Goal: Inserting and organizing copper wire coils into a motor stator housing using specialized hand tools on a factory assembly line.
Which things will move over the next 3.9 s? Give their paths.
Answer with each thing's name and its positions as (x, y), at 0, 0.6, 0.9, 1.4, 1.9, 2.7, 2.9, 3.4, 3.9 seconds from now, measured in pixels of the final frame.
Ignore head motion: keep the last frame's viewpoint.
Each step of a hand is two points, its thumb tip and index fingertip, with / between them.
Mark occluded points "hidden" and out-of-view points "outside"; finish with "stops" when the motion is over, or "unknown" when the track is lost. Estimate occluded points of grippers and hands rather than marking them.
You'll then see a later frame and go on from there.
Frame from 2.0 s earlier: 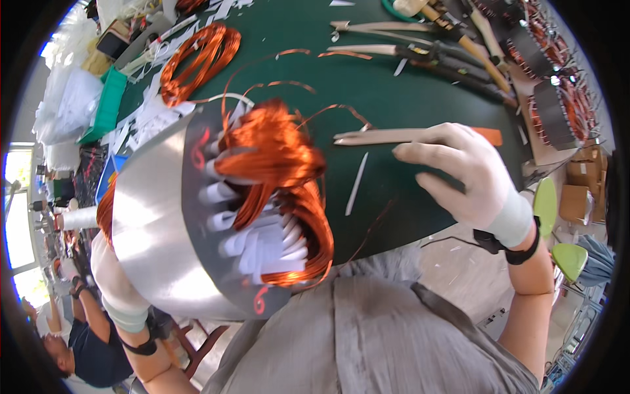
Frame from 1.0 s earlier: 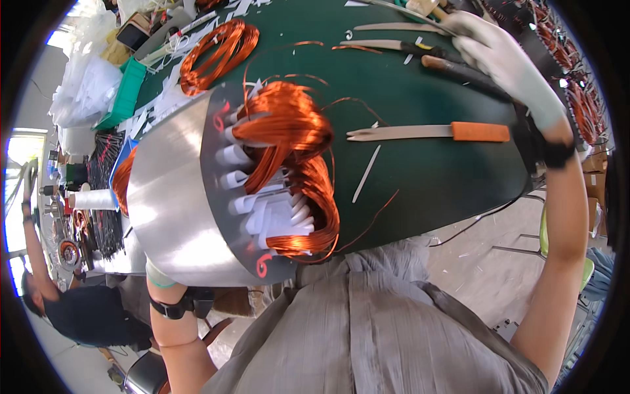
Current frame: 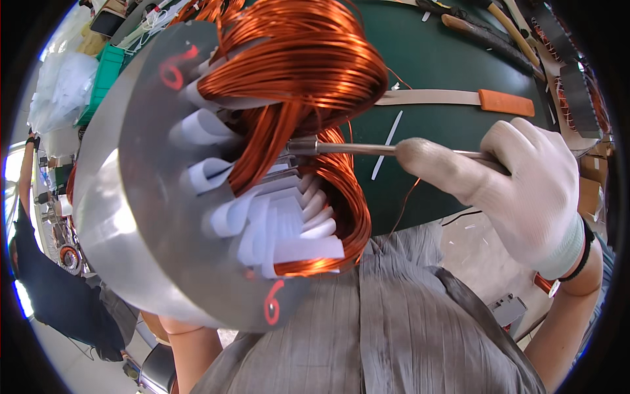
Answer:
steel motor stator with copper coils: (217, 167) (286, 152) (306, 133) (290, 141) (341, 103) (222, 178) (212, 183) (202, 187) (211, 175)
long metal pressing tool: (394, 150) hidden hidden hidden hidden (393, 117) (339, 161) (376, 142) (390, 141)
flat yellow pushing stick: hidden (135, 233) (135, 233) (135, 233) (165, 229) (98, 228) hidden hidden hidden
left hand: (219, 191)/(219, 149) (210, 187)/(205, 137) (220, 172)/(213, 118) (209, 180)/(197, 134) (173, 218)/(166, 209) (104, 227)/(104, 207) (142, 238)/(144, 219) (180, 231)/(177, 206) (209, 186)/(206, 159)
right hand: (471, 184)/(421, 147) (390, 177)/(382, 156) (410, 162)/(398, 140) (473, 134)/(432, 121) (482, 115)/(451, 97) (463, 137)/(412, 119) (447, 197)/(377, 149) (494, 171)/(430, 132) (472, 168)/(411, 127)

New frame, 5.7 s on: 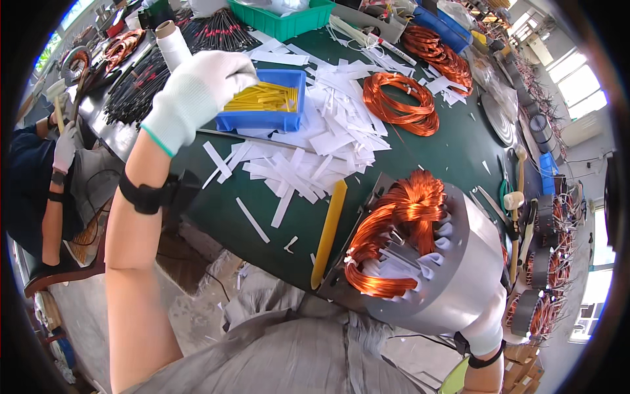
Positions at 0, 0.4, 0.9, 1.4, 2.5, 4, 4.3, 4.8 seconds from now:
steel motor stator with copper coils: (433, 251) (431, 252) (435, 253) (433, 264) (433, 259) (435, 265) (405, 261) (363, 235)
long metal pressing tool: hidden hidden hidden hidden hidden hidden (474, 310) (435, 304)
flat yellow pushing stick: (329, 232) (329, 232) (329, 232) (329, 232) (329, 232) (255, 188) hidden hidden
thin yellow slot wedge: hidden hidden (262, 84) (373, 225) hidden hidden hidden hidden
left hand: (245, 85)/(245, 80) (234, 99)/(235, 95) (249, 83)/(249, 77) (348, 225)/(336, 219) (352, 218)/(337, 209) (347, 236)/(349, 234) (319, 210)/(323, 202) (369, 233)/(367, 232)
right hand: (445, 298)/(450, 282) (445, 299)/(454, 285) (446, 298)/(449, 284) (457, 310)/(458, 295) (470, 312)/(463, 297) (462, 262)/(456, 250) (475, 301)/(465, 291) (456, 331)/(450, 310)

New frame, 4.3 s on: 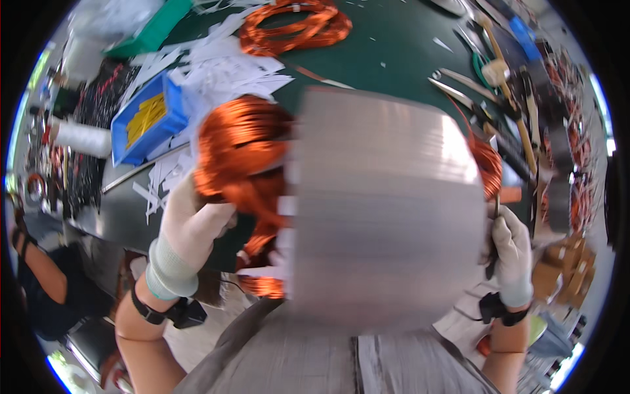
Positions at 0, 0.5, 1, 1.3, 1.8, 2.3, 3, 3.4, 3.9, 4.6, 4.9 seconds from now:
steel motor stator with copper coils: (369, 202) (280, 200) (285, 202) (308, 207) (294, 194) (295, 204) (260, 209) (266, 205) (275, 208) (310, 203) (339, 192)
long metal pressing tool: (494, 231) (428, 249) (452, 201) (446, 224) (515, 217) (452, 206) (439, 246) (417, 218) (425, 219) (465, 229) (532, 241)
left hand: (229, 194)/(238, 180) (273, 200)/(298, 190) (268, 172)/(304, 167) (249, 162)/(326, 157) (241, 181)/(269, 154) (294, 221)/(319, 172) (119, 233)/(119, 161) (160, 231)/(162, 167) (198, 215)/(206, 159) (293, 217)/(311, 181) (268, 188)/(278, 161)
right hand: (492, 221)/(477, 207) (473, 273)/(451, 251) (481, 237)/(439, 211) (449, 244)/(402, 216) (427, 238)/(391, 218) (475, 240)/(425, 214) (471, 268)/(440, 232) (484, 249)/(449, 214) (489, 250)/(452, 219) (455, 251)/(436, 230) (433, 235)/(428, 226)

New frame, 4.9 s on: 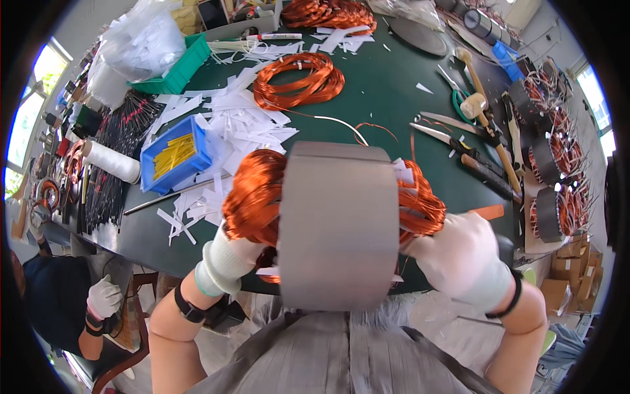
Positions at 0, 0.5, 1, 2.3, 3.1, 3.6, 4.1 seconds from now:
steel motor stator with copper coils: (337, 222) (365, 215) (380, 208) (409, 203) (414, 197) (407, 196) (433, 198)
flat yellow pushing stick: hidden (282, 172) (173, 139) (270, 205) (293, 185) (267, 193) (274, 202)
left hand: (281, 220)/(289, 198) (301, 210)/(290, 183) (175, 159)/(165, 162) (258, 225)/(266, 209) (266, 208)/(276, 177) (265, 221)/(267, 200) (253, 218)/(253, 202)
right hand: (414, 252)/(409, 245) (418, 244)/(417, 241) (419, 237)/(410, 220) (446, 259)/(450, 230) (469, 247)/(463, 223) (492, 248)/(480, 240) (463, 227)/(459, 216)

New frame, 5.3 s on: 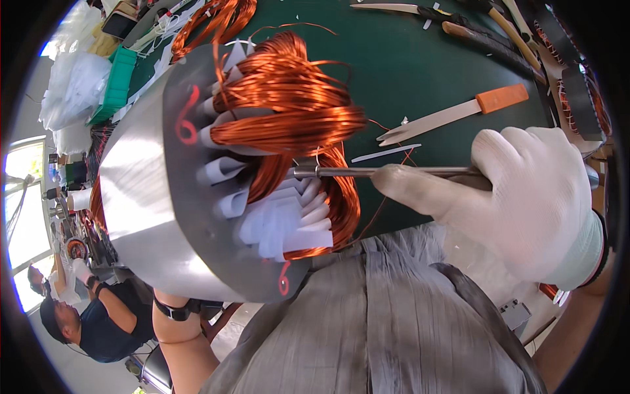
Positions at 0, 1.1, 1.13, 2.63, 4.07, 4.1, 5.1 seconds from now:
steel motor stator with copper coils: (217, 172) (205, 167) (206, 167) (214, 173) (204, 169) (208, 168) (203, 173)
long metal pressing tool: (394, 172) hidden hidden (386, 178) hidden hidden (348, 133)
left hand: (187, 219)/(185, 187) (186, 225)/(183, 196) (186, 223)/(183, 195) (184, 239)/(181, 215) (188, 230)/(184, 210) (190, 230)/(186, 211) (191, 242)/(187, 226)
right hand: (463, 183)/(402, 169) (291, 139)/(297, 100) (291, 139)/(295, 101) (462, 195)/(415, 174) (351, 134)/(287, 143) (374, 131)/(303, 139) (450, 153)/(377, 123)

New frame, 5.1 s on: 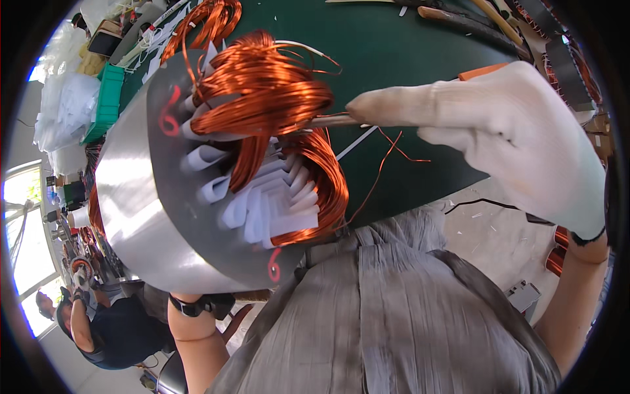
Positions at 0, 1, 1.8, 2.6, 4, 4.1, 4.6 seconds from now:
steel motor stator with copper coils: (207, 167) (278, 145) (347, 101) (348, 98) (289, 132) (369, 96) (382, 93)
flat yellow pushing stick: hidden hidden (133, 136) (179, 186) (190, 147) (185, 176) (207, 175)
thin yellow slot wedge: hidden hidden hidden (191, 182) (207, 173) (208, 172) (224, 163)
left hand: (196, 235)/(192, 220) (224, 171)/(222, 160) (153, 157)/(152, 155) (172, 199)/(172, 182) (213, 180)/(210, 179) (195, 194)/(198, 188) (201, 197)/(195, 188)
right hand: (446, 135)/(373, 108) (423, 140)/(391, 136) (450, 136)/(446, 135) (475, 147)/(470, 144) (518, 116)/(474, 98) (536, 118)/(506, 99) (416, 106)/(395, 104)

